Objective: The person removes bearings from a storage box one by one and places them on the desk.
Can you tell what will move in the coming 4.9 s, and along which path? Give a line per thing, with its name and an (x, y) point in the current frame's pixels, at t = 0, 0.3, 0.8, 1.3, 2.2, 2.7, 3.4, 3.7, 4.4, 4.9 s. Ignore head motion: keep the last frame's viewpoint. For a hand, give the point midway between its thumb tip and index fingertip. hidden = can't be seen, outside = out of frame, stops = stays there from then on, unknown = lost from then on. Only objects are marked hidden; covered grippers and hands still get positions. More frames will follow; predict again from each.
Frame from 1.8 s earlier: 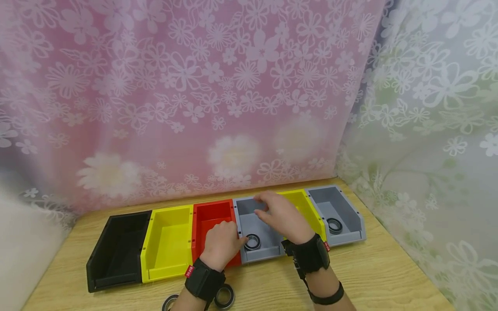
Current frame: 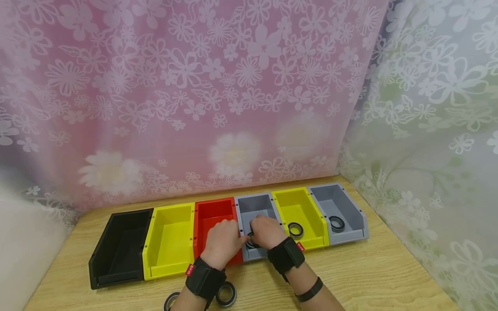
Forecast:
black and silver ring bearing: (252, 241) (251, 242) (250, 239) (251, 234) (255, 228) (257, 230) (254, 237) (256, 249) (260, 284) (262, 287)
right hand: (256, 236) (255, 237) (255, 239) (255, 238) (258, 231) (258, 232) (254, 241) (257, 251) (261, 285) (266, 289)

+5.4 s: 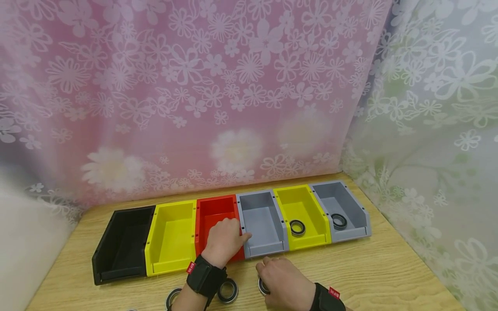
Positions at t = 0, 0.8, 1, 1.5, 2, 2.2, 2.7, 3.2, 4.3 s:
left hand: (248, 238) (248, 239) (248, 239) (249, 239) (248, 240) (248, 240) (248, 240) (248, 238) (289, 226)
right hand: (268, 288) (269, 286) (264, 276) (256, 233) (259, 219) (264, 215) (284, 201) (301, 197) (301, 206)

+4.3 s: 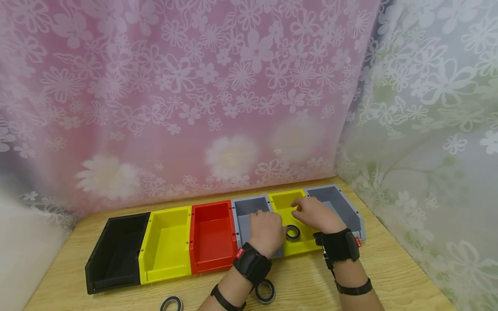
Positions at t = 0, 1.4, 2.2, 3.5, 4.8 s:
right hand: (294, 211) (289, 224) (292, 231) (296, 229) (291, 229)

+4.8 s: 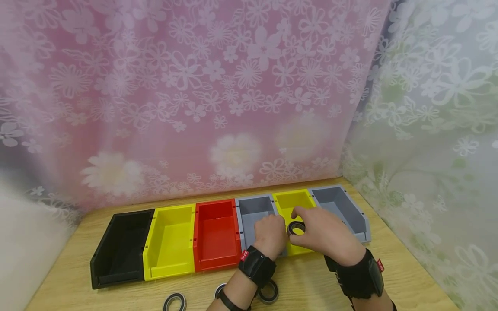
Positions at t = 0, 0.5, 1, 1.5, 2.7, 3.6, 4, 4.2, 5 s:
black and silver ring bearing: (296, 229) (313, 261) (309, 274) (308, 276) (310, 278) (310, 280) (310, 280) (310, 280) (314, 281)
right hand: (296, 229) (316, 266) (313, 275) (313, 277) (310, 277) (310, 277) (310, 277) (310, 278) (308, 230)

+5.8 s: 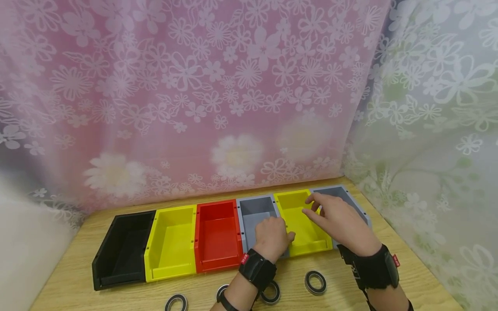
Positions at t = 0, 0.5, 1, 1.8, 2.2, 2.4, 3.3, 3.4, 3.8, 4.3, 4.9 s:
left hand: (291, 236) (291, 236) (291, 237) (310, 211) (327, 216) (331, 219) (333, 228) (332, 228) (333, 230) stops
right hand: (307, 209) (314, 200) (332, 194) (342, 193) (340, 194) (338, 194) (332, 196) (332, 196) (330, 201) (335, 209) (336, 216)

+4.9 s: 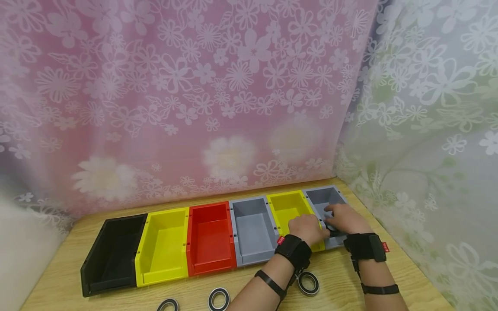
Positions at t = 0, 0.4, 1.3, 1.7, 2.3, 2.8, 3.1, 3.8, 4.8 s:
black and silver ring bearing: (331, 227) (331, 227) (329, 223) (327, 222) (328, 220) (331, 216) (334, 214) (337, 214) (346, 252)
right hand: (328, 216) (330, 220) (330, 224) (329, 226) (330, 223) (333, 215) (333, 213) (333, 216) (346, 254)

